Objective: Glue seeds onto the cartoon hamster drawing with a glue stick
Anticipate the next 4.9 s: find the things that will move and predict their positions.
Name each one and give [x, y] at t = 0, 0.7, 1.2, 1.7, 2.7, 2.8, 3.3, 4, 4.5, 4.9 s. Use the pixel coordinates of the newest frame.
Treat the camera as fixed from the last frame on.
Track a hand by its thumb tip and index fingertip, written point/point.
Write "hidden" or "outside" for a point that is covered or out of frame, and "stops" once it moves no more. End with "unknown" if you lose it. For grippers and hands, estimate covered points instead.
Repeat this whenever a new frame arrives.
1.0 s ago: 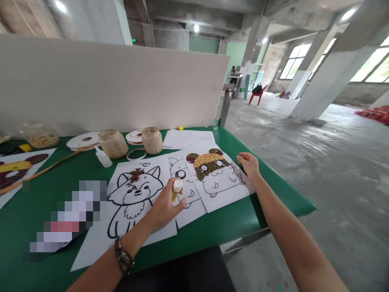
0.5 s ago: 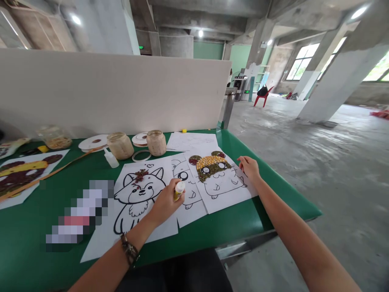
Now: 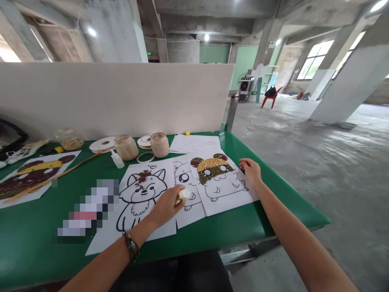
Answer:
yellow and white glue stick: [183, 195] [192, 205] [186, 203] [181, 201] [184, 197] [185, 199] [190, 207] [187, 200] [179, 194] [179, 194]
hamster drawing decorated with seeds: [220, 181] [220, 181] [220, 181] [220, 181] [209, 175] [208, 176] [206, 172] stops
left hand: [184, 198]/[186, 195] [187, 201]/[189, 202] unknown
right hand: [238, 160]/[239, 157] [238, 165]/[232, 165] [239, 164]/[239, 164] [240, 164]/[239, 164] [227, 166]/[223, 166] [226, 165]/[223, 166] [227, 158]/[227, 158] [183, 179]/[183, 181] [180, 178]/[180, 178] [179, 182]/[180, 184]

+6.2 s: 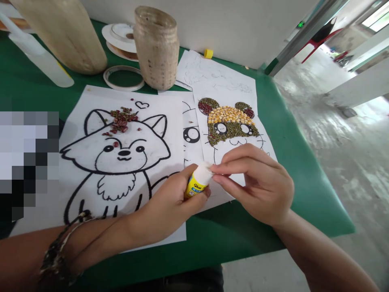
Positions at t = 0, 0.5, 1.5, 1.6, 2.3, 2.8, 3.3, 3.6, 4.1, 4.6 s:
yellow and white glue stick: [198, 181] [198, 178] [198, 179] [199, 179] [201, 181] [202, 183] [203, 183] [204, 184] [203, 186] [204, 190]
small seed: [210, 169] [211, 167] [230, 139] [224, 142] [219, 143] [218, 143] [219, 142] [218, 142] [219, 143] hidden
left hand: [209, 190]/[206, 190] [209, 186]/[204, 190] [208, 188]/[203, 192] [209, 189]/[202, 194] [209, 191]/[202, 195] [210, 192]/[201, 197] [210, 194]/[201, 199] [210, 194]/[201, 198] [210, 197]/[200, 199] [211, 201]/[204, 204]
right hand: [214, 174]/[208, 174] [214, 173]/[210, 177] [232, 139]/[231, 140] [226, 142]/[226, 143] [222, 142]/[220, 146] [222, 145]/[218, 148] [223, 143]/[219, 147] [222, 144]/[220, 146] [223, 143]/[221, 147] [239, 134]/[242, 149]

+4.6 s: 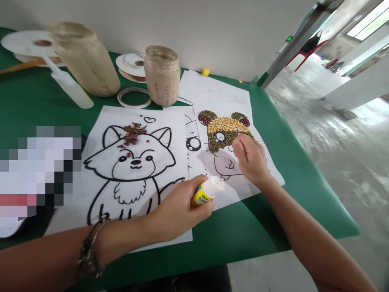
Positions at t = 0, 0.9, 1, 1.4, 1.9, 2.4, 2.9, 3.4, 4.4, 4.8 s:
yellow and white glue stick: [207, 191] [207, 200] [207, 200] [206, 199] [204, 195] [202, 197] [199, 193] stops
small seed: hidden hidden hidden hidden [150, 117] [212, 186] [207, 182] [207, 181] [227, 147] [219, 149]
left hand: [213, 202]/[207, 204] [210, 210]/[207, 211] [211, 210]/[208, 212] [211, 211]/[208, 211] [214, 208]/[207, 205] [214, 204]/[208, 204] [211, 202]/[205, 205] [208, 201]/[202, 206] [210, 198]/[204, 203] [210, 201]/[200, 205]
right hand: [234, 142]/[238, 155] [145, 125]/[137, 125] [144, 127]/[138, 127] [141, 127]/[140, 128] [150, 118]/[153, 121] [216, 184]/[212, 188] [216, 189]/[202, 187] [213, 188]/[202, 184] [231, 149]/[226, 148] [223, 149]/[218, 150]

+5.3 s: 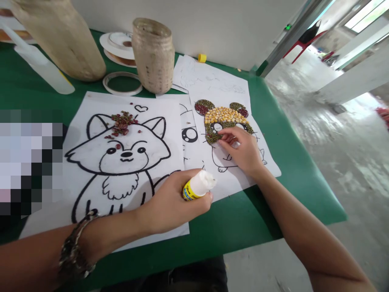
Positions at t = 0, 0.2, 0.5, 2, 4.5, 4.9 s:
yellow and white glue stick: [198, 186] [198, 186] [198, 186] [198, 187] hidden [195, 196]
right hand: [221, 140]/[217, 136] [222, 140]/[218, 139] [221, 140]/[217, 142] [229, 138]/[228, 140] [249, 129]/[242, 129] [162, 130]/[159, 134]

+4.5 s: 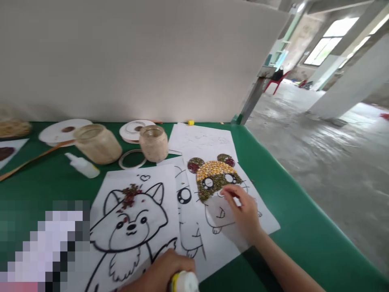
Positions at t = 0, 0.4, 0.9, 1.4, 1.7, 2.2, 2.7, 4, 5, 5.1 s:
yellow and white glue stick: hidden [180, 277] [181, 273] [182, 268] [180, 259] [179, 247] [181, 252] stops
small seed: hidden hidden hidden hidden [143, 192] [187, 234] [181, 243] [186, 247] [186, 250] [186, 245]
right hand: [226, 192]/[221, 192] [157, 207]/[155, 207] [134, 192]/[131, 193] [131, 190]/[128, 193] [144, 194]/[144, 196] [190, 231]/[186, 237] [191, 246]/[180, 247] [189, 258]/[188, 253] [188, 253]/[183, 254] [187, 253]/[183, 249]

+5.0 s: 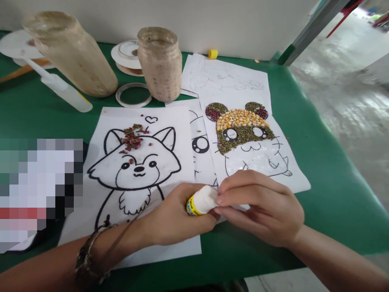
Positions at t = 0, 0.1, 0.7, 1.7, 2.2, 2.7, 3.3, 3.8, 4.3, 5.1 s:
yellow and white glue stick: [201, 201] [202, 200] [202, 202] [205, 207] [205, 207] [208, 210] [210, 220] stops
small seed: [217, 203] [218, 198] [244, 149] [233, 152] hidden hidden hidden hidden hidden hidden
left hand: [216, 217]/[213, 218] [216, 218]/[215, 217] [217, 215]/[203, 217] [216, 219]/[202, 216] [216, 221]/[202, 219] [216, 225]/[200, 223] [219, 236]/[205, 236] [220, 237]/[209, 237] stops
right hand: [219, 207]/[214, 207] [219, 206]/[216, 202] [247, 152]/[244, 153] [237, 151]/[234, 155] [249, 147]/[246, 151] [230, 157]/[239, 164] [139, 125]/[129, 127] [135, 126]/[134, 130] [136, 130]/[134, 130] [130, 122]/[137, 127]

